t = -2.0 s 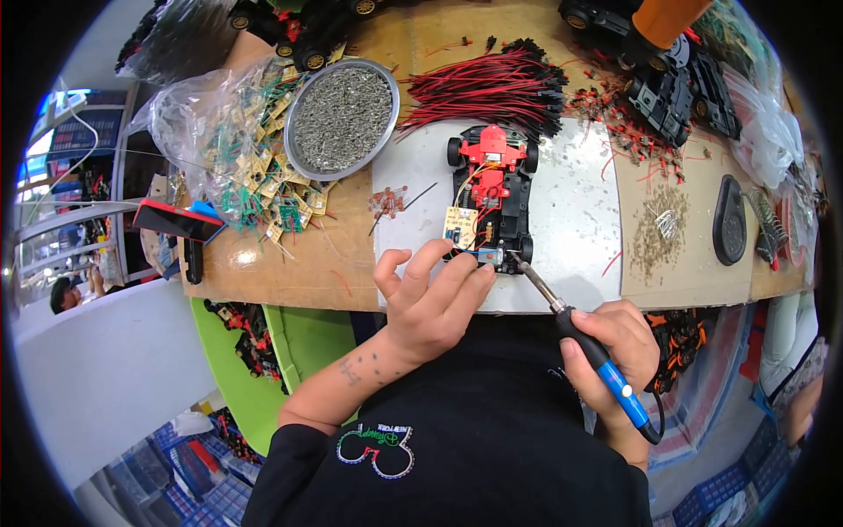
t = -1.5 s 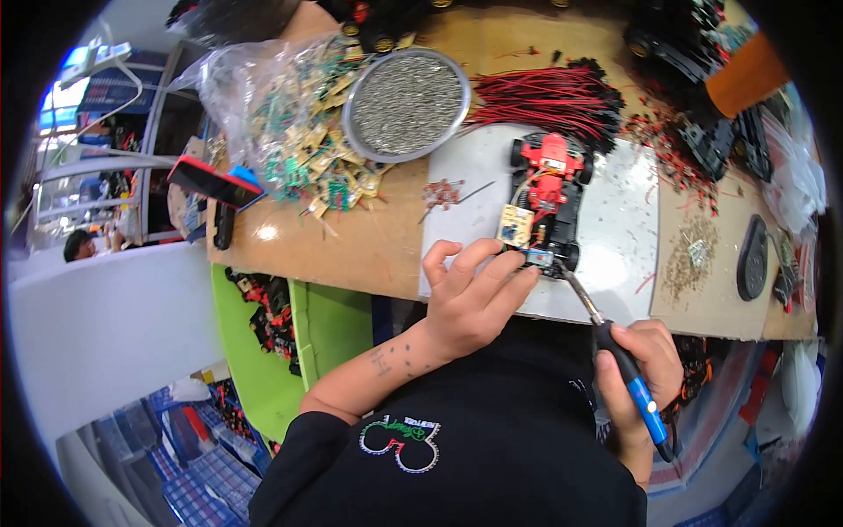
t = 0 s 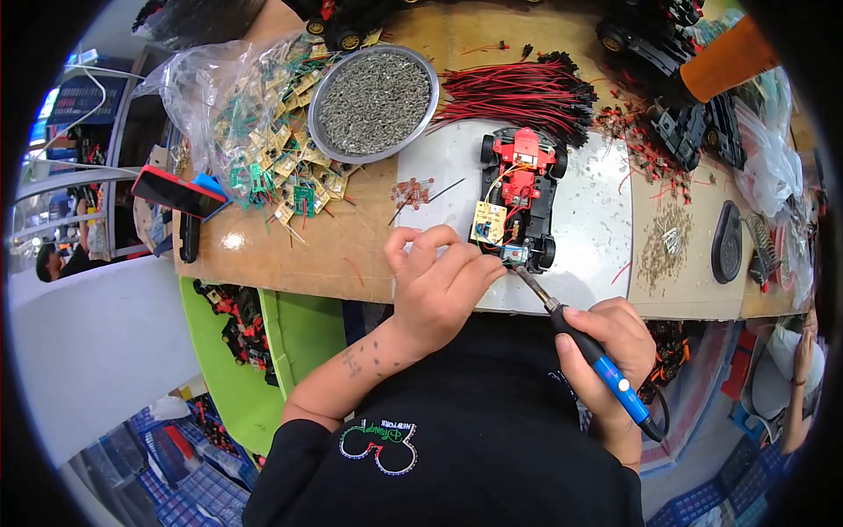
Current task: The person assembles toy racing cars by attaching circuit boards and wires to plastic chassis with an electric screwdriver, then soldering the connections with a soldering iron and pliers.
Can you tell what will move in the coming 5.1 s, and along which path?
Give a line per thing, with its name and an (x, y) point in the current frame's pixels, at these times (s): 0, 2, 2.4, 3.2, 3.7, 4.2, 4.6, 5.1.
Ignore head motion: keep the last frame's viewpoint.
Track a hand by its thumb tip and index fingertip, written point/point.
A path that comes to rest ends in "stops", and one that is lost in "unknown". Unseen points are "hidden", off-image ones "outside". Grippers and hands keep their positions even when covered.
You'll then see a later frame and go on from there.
red and black toy car chassis: (518, 199) (496, 198) (507, 213) (517, 215) (514, 214) (503, 222) stops
small beige circuit board: (489, 223) (470, 219) (486, 241) (511, 232) (519, 226) (500, 232) stops
left hand: (494, 271)/(492, 262) (443, 237)/(456, 208) (461, 262)/(468, 235) (496, 261)/(506, 231) (498, 251)/(514, 223) (468, 249)/(487, 225) (361, 123)/(358, 114) (356, 116)/(352, 112)

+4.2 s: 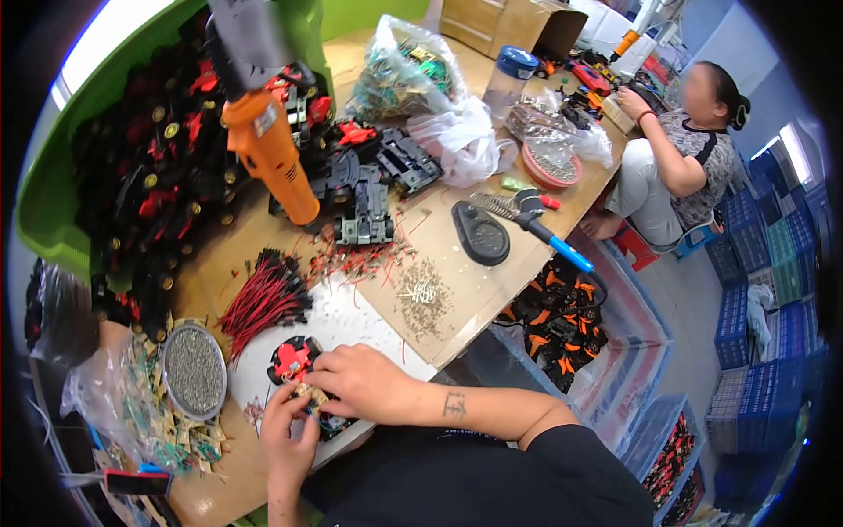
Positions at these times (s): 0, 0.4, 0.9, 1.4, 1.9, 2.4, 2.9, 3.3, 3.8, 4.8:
orange electric screwdriver: (267, 152) (267, 152) (267, 152) (267, 152) (267, 152) (267, 152) (275, 144) (284, 286) (312, 339) (352, 345)
left hand: (310, 416)/(305, 395) (202, 380)/(196, 375) (197, 375)/(193, 374) (195, 372)/(193, 370) (292, 400)/(291, 397) (312, 401)/(307, 390) (312, 395)/(309, 386) (311, 398)/(306, 390) (321, 391)/(315, 384) (327, 391)/(315, 385)
right hand: (328, 406)/(311, 379) (325, 405)/(306, 378) (326, 404)/(307, 377) (325, 405)/(304, 378) (326, 405)/(307, 377) (327, 404)/(311, 376) (258, 198)/(290, 130) (245, 340)/(243, 295) (296, 361)/(271, 328) (276, 411)/(275, 358)

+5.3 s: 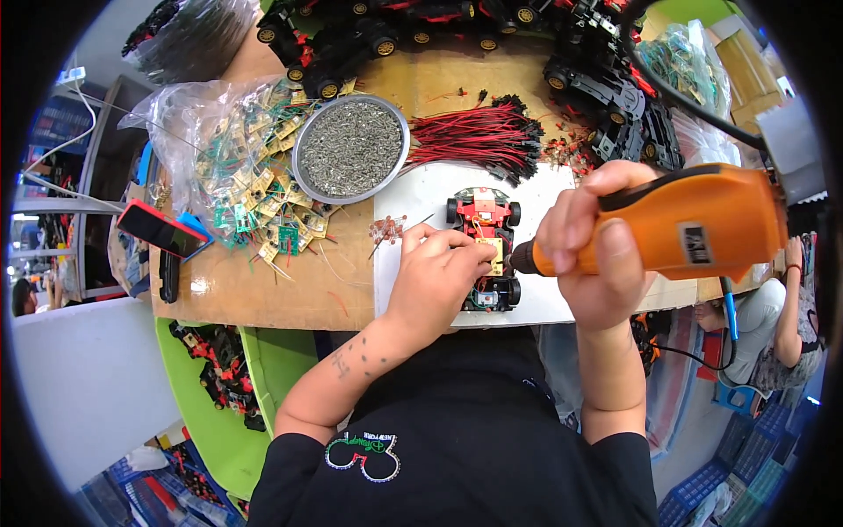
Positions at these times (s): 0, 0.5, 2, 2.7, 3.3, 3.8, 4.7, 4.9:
red and black toy car chassis: (485, 249) (483, 247) (192, 348) hidden hidden hidden hidden hidden
small beige circuit board: (490, 256) (482, 250) (194, 346) hidden hidden hidden hidden hidden
orange electric screwdriver: (665, 227) (653, 191) (697, 184) (739, 108) stops
red and black toy car chassis: hidden hidden hidden hidden (424, 203) (429, 235) stops
left hand: (487, 271)/(490, 255) (494, 271)/(472, 256) (220, 340)/(187, 332) (344, 80)/(340, 61) (404, 223)/(416, 217) (390, 236)/(390, 231) (398, 229)/(403, 210) (400, 232)/(407, 208)
right hand: (600, 225)/(585, 180) (588, 210)/(572, 157) (622, 159)/(633, 130) (501, 169)/(502, 169) (496, 150)/(500, 143) (497, 179)/(500, 174) (486, 230)/(483, 220) (488, 231)/(487, 218)

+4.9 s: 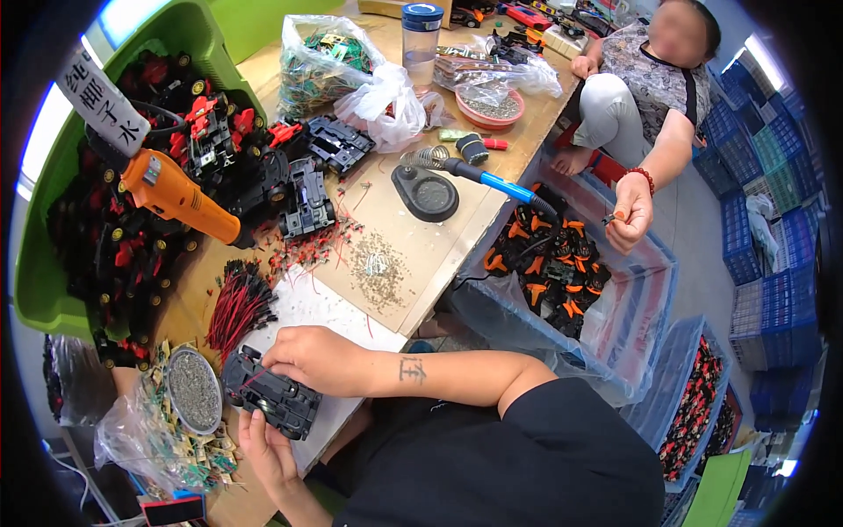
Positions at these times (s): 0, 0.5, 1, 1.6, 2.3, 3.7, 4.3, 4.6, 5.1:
red and black toy car chassis: (270, 393) (279, 384) (290, 376) (290, 374) (287, 393) (312, 390) (317, 387) (311, 382) (308, 381)
red and black connector wire: (253, 374) (269, 374) (283, 393) (287, 392) (290, 383) (290, 376) (295, 366) (281, 357) hidden
left hand: (258, 411)/(252, 393) (273, 406)/(262, 386) (284, 400)/(270, 379) (287, 401)/(270, 379) (261, 406)/(246, 396) (298, 381)/(287, 372) (299, 373)/(297, 375) (287, 366)/(284, 367) (308, 394)/(281, 375)
right hand: (278, 373)/(270, 366) (292, 375)/(289, 370) (309, 395)/(308, 396) (309, 391)/(304, 392) (304, 389)/(306, 378) (309, 375)/(297, 371) (323, 281)/(323, 273) (330, 261)/(329, 251) (339, 339)/(336, 334)

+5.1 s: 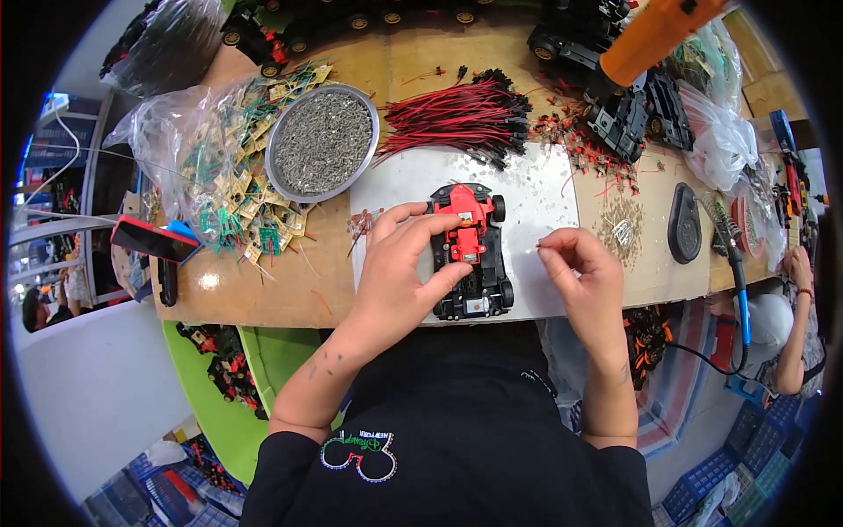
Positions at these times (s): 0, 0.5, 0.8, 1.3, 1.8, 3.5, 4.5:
orange electric screwdriver: (659, 33) (659, 33) (659, 33) (659, 33) (659, 33) (672, 226) hidden
small switch with red lead: (539, 246) (502, 282) (487, 279) (482, 278) (469, 288) hidden hidden
left hand: (463, 266)/(457, 223) (470, 252)/(463, 219) (467, 248)/(462, 224) (448, 264)/(451, 249) (317, 162)/(313, 149) (457, 265)/(450, 258) (468, 271)/(457, 264)
right hand: (544, 253)/(546, 245) (505, 288)/(507, 279) (489, 289)/(497, 285) (483, 291)/(492, 285) (476, 321)/(488, 283) (646, 294)/(547, 176) unknown

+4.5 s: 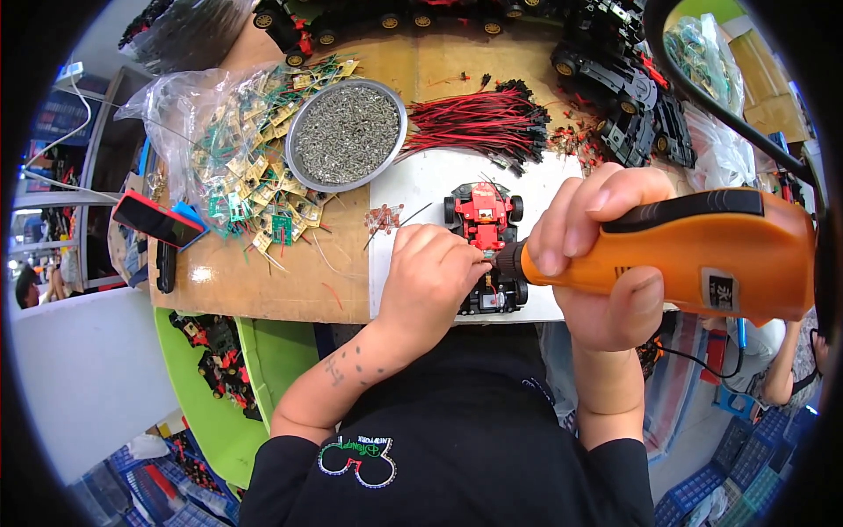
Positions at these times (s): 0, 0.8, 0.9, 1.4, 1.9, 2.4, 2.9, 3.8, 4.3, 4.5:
blue and black soldering iron: (742, 329) (742, 329) (742, 329) (742, 329) (742, 329) (742, 329) (742, 329) (742, 329) (741, 298) (718, 340)
orange electric screwdriver: hidden (671, 258) (669, 261) (658, 266) (643, 262) (660, 296) (651, 281) (683, 90) stops
red and black toy car chassis: (486, 246) (485, 247) (485, 248) (485, 247) (485, 248) (486, 249) (485, 249) (492, 255) (503, 255) (503, 255)
left hand: (484, 271)/(475, 262) (482, 279)/(484, 268) (481, 279)/(484, 268) (480, 307)/(481, 296) (482, 306)/(483, 297) (487, 301)/(477, 290) (497, 316)/(484, 278) (510, 235)/(498, 221) (504, 221)/(513, 213) (494, 231)/(509, 220)

